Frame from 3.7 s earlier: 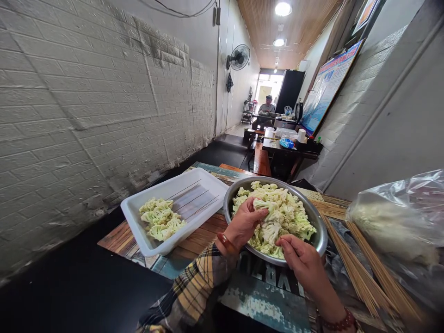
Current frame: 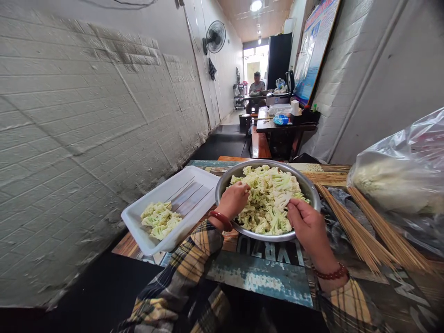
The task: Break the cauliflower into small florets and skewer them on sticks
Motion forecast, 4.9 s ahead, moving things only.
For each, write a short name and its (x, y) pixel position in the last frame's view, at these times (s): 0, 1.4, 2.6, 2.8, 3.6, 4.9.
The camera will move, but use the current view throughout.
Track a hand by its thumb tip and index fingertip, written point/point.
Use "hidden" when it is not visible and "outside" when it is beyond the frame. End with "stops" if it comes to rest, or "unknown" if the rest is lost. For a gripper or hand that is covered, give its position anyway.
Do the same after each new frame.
skewer loaded with cauliflower florets: (283, 199) (269, 205) (259, 207) stops
right hand: (289, 206)/(283, 206) (277, 214)/(279, 224) (268, 219)/(268, 226) stops

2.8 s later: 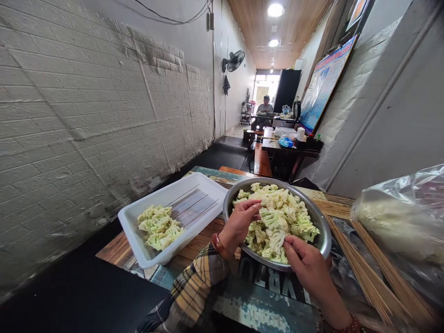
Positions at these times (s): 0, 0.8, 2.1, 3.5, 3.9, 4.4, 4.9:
skewer loaded with cauliflower florets: (275, 229) (274, 230) (274, 230) (275, 232) (275, 232) (276, 229) (280, 220)
left hand: (264, 205)/(264, 204) (263, 206)/(260, 205) (262, 207)/(262, 205) (265, 209)/(262, 208) (266, 212)/(262, 209) (267, 212)/(265, 211) (259, 196)/(267, 198)
right hand: (284, 243)/(281, 250) (283, 244)/(280, 251) (283, 244)/(280, 252) (284, 244)/(280, 250) (286, 245)/(281, 246) (287, 246)/(282, 246) (290, 241)/(284, 240)

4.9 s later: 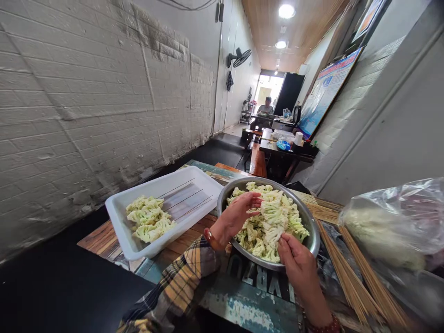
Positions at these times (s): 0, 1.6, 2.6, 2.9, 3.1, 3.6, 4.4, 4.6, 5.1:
skewer loaded with cauliflower florets: (274, 220) hidden (159, 227) (159, 234) (160, 234) (158, 230) (157, 226) stops
bundle of bamboo skewers: (346, 272) (346, 272) (346, 272) (346, 272) (346, 272) (346, 272) (346, 272) (346, 272) (334, 245)
left hand: (256, 195)/(263, 197) (192, 231)/(203, 225) (107, 233)/(108, 220) (116, 232)/(118, 221) (122, 235)/(131, 223) (136, 246)/(148, 232) (166, 231)/(171, 212) (229, 240)/(236, 229) (289, 246)/(291, 238)

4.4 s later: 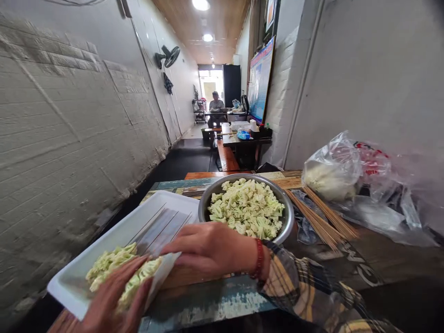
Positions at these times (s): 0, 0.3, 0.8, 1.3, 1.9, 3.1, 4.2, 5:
bundle of bamboo skewers: (314, 220) (314, 220) (305, 208) (320, 198) (370, 194) hidden (311, 210) (324, 225)
single bamboo skewer: hidden hidden hidden hidden hidden (305, 253) (266, 245) (285, 209)
left hand: (150, 284)/(148, 261) (221, 254)/(224, 240) (273, 228)/(273, 221) (273, 228)/(272, 220) (288, 226)/(290, 216) (290, 267)/(292, 287) (265, 246)/(267, 257) (245, 201)/(250, 199)
right hand: (175, 263)/(161, 255) (294, 205)/(285, 199) (305, 215)/(305, 208) (319, 202)/(316, 203) (350, 199)/(356, 196) unknown

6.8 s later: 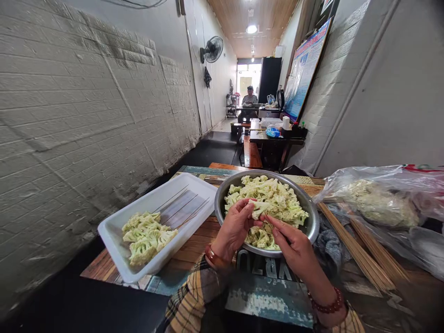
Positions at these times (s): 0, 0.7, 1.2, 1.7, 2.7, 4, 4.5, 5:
single bamboo skewer: (264, 218) (265, 218) (266, 220) (269, 220) (267, 217) (270, 222) stops
cauliflower floret: (259, 209) (259, 208) (261, 208) (265, 212) (261, 211) (265, 215) stops
left hand: (257, 203)/(257, 202) (256, 205)/(256, 200) (261, 209)/(259, 204) (264, 211)/(262, 206) (260, 207)/(259, 205) (265, 214)/(262, 211) (265, 215)/(263, 213) (269, 218)/(267, 216)
right hand: (273, 232)/(264, 216) (273, 233)/(263, 215) (274, 231)/(263, 221) (275, 231)/(265, 221) (274, 234)/(264, 217) (275, 232)/(265, 223) (276, 231)/(267, 223) (278, 230)/(272, 232)

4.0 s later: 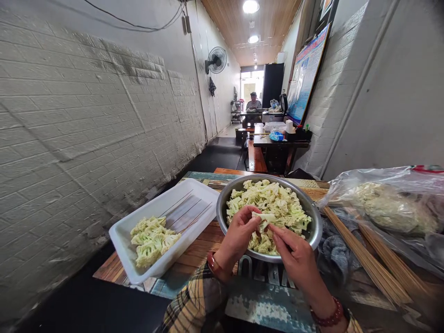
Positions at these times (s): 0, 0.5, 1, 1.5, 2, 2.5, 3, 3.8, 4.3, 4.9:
single bamboo skewer: (269, 227) (269, 228) (271, 229) (270, 232) (268, 233) (271, 230) (276, 241) (275, 240) (270, 234) (274, 236)
cauliflower floret: (264, 219) (264, 218) (266, 220) (263, 221) (262, 219) (265, 221) (270, 230) (269, 227) (265, 221) (271, 227)
left hand: (263, 218)/(261, 215) (263, 219)/(262, 217) (267, 222)/(266, 221) (264, 224)/(264, 220) (261, 220)/(263, 220) (265, 223)/(266, 221) (265, 229)/(264, 207) (269, 228)/(269, 208) (267, 220)/(265, 221) (273, 225)/(269, 231)
right hand: (275, 236)/(265, 228) (275, 236)/(266, 228) (277, 235)/(271, 237) (275, 236)/(271, 237) (275, 239)/(270, 241) (273, 234)/(269, 238) (279, 247)/(276, 247) (277, 246)/(273, 248) (274, 240)/(267, 241) (278, 238)/(273, 245)

